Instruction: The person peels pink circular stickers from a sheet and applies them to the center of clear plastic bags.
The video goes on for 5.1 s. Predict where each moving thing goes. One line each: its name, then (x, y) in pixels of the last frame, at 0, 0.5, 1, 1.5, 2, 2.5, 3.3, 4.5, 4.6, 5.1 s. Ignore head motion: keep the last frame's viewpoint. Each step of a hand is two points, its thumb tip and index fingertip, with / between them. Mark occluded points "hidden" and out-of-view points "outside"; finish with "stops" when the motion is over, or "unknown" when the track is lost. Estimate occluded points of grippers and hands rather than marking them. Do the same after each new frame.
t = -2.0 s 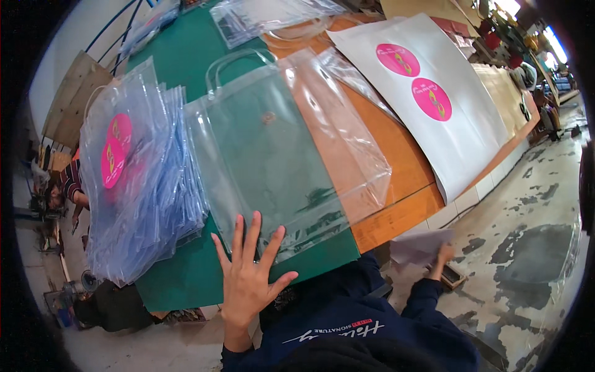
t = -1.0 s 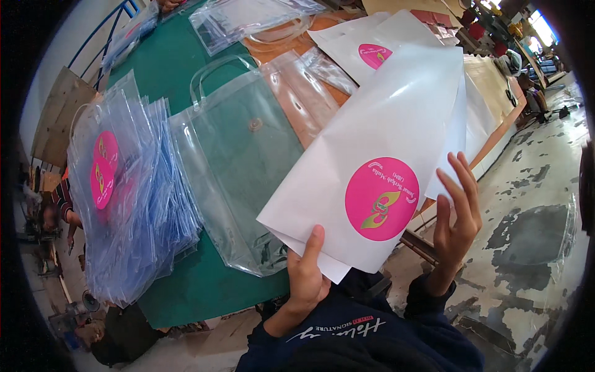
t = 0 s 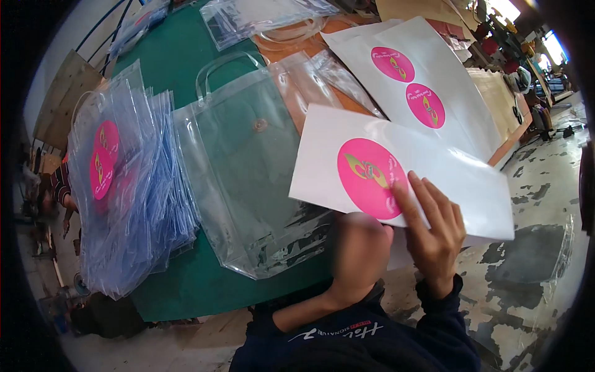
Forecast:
folded white sticker backing sheet: (404, 177) (376, 162) (368, 166) (365, 168) (363, 169) (369, 169) hidden (332, 151) (339, 153) (455, 227)
round pink logo sticker: (372, 179) (365, 163) (354, 167) (352, 171) (350, 173) (355, 162) (403, 134) (356, 195) (334, 187) (267, 201)
left hand: (388, 230)/(372, 185) (354, 209)/(344, 190) (350, 210)/(348, 201) (354, 214)/(352, 204) (355, 215)/(351, 203) (351, 211)/(345, 202) unknown
right hand: (409, 210)/(401, 182) (366, 214)/(362, 176) (357, 210)/(361, 190) (363, 211)/(364, 197) (362, 209)/(365, 197) (375, 182)/(376, 181) (437, 142)/(424, 132) (388, 241)/(369, 206) (365, 273)/(355, 217) (478, 229)/(481, 207)

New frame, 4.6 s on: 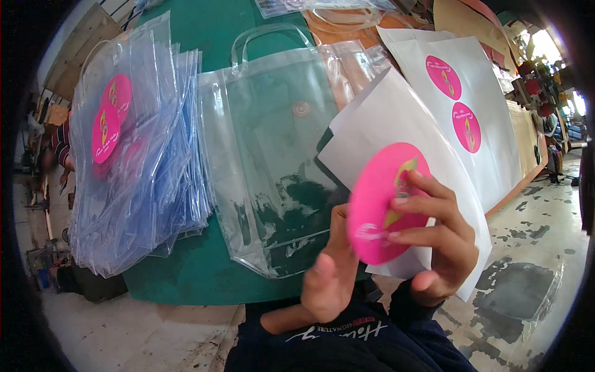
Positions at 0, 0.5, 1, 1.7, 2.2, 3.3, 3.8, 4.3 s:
folded white sticker backing sheet: (402, 167) (462, 251) (425, 277) (464, 245) hidden hidden hidden hidden
round pink logo sticker: (389, 203) (304, 199) (281, 216) (305, 224) (312, 224) (289, 216) (277, 210) (282, 218)
left hand: (317, 262)/(374, 203) (219, 243)/(285, 191) (205, 263)/(262, 216) (215, 266)/(280, 218) (225, 261)/(292, 211) (212, 257)/(269, 206) (214, 251)/(263, 202) (222, 252)/(268, 210)
right hand: (407, 298)/(401, 237) (483, 258)/(488, 237) (445, 266)/(444, 261) (502, 255)/(501, 259) (394, 230)/(387, 210) (452, 207)/(385, 193) (376, 255)/(375, 259) (414, 260)/(379, 272)

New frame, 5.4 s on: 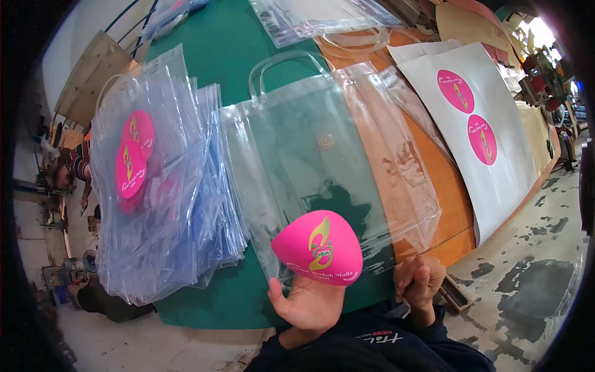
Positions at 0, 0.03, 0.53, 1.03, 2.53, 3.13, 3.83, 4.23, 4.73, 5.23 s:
round pink logo sticker: (319, 248) (318, 247) (317, 246) (314, 247) (317, 248) (326, 250) (344, 245) (354, 246) (353, 260) (357, 247)
left hand: (257, 279)/(302, 235) (258, 279)/(302, 234) (264, 278)/(306, 235) (261, 281)/(301, 236) (268, 285)/(308, 239) (276, 287)/(316, 240) (285, 292)/(318, 244) (315, 294)/(330, 250) (317, 276)/(303, 259) (310, 266)/(301, 260)
right hand: (429, 266)/(403, 283) (428, 266)/(402, 283) (422, 262)/(403, 282) (415, 262)/(399, 282) (371, 272)/(359, 249) (370, 259)/(359, 243) (380, 251)/(386, 238) (392, 245)/(400, 235) (391, 259)/(399, 247) (397, 251)/(404, 240)

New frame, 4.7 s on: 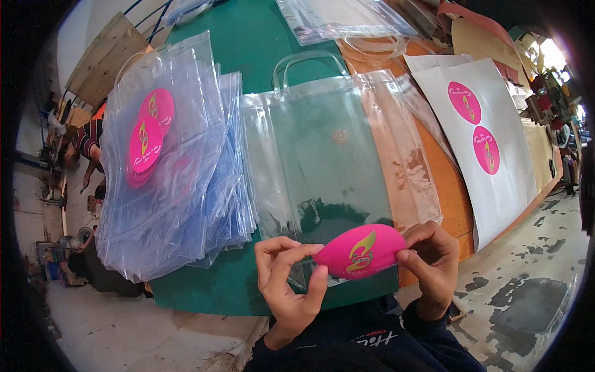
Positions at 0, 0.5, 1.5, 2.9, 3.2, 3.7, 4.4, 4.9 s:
round pink logo sticker: (361, 251) (365, 239) (396, 236) (441, 218) (444, 219) (455, 220) (450, 243) (454, 237)
left hand: (325, 264)/(312, 246) (318, 254)/(311, 247) (333, 259)/(324, 224) (342, 281)/(331, 237) (339, 278)/(331, 236) (342, 276)/(329, 236) (342, 280)/(330, 240) (340, 282)/(328, 241)
right hand: (396, 254)/(404, 242) (402, 247)/(409, 237) (428, 227)/(433, 224) (453, 222)/(455, 215) (454, 219)/(457, 212) (463, 222)/(468, 218) (463, 232)/(466, 229) (468, 220)/(468, 217)

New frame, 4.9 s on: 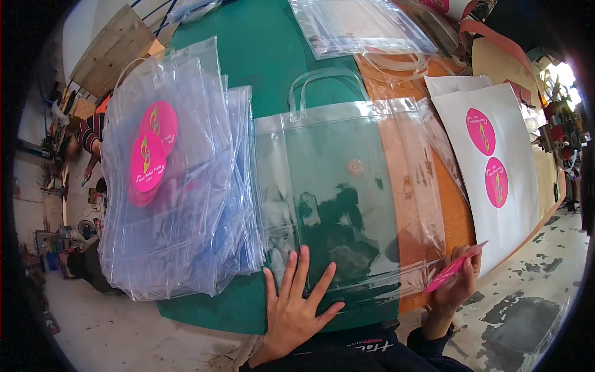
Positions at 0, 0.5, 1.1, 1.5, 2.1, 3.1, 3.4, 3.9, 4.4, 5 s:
round pink logo sticker: (455, 267) (464, 168) (432, 148) (429, 152) (432, 152) (379, 202) (377, 203) (395, 176) (375, 204) (374, 204)
left hand: (343, 306)/(334, 267) (340, 288)/(330, 233) (397, 294)/(411, 234) (347, 228)/(298, 174) (373, 287)/(383, 239) (369, 273)/(343, 212) (370, 273)/(346, 216) (364, 277)/(376, 253) (360, 274)/(368, 252) (359, 273)/(367, 252)
right hand: (470, 252)/(470, 247) (467, 160)/(457, 147) (434, 153)/(428, 146) (433, 151)/(427, 146) (433, 150)/(430, 148) (412, 185)/(413, 183) (411, 186)/(412, 185) (426, 170)/(425, 169) (411, 191)/(412, 189) (409, 194)/(411, 192)

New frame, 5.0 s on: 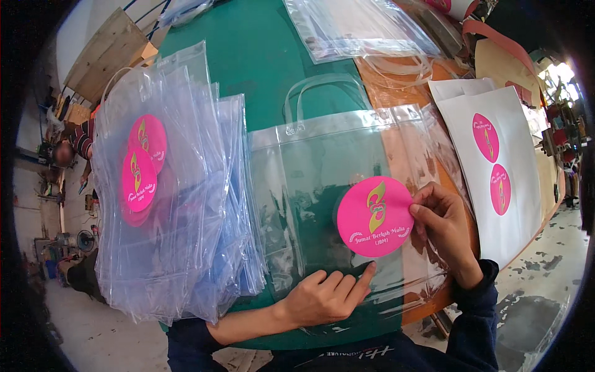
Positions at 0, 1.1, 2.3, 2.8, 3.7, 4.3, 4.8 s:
right hand: (412, 206)/(414, 204) (408, 209)/(408, 207) (402, 209)/(402, 207) stops

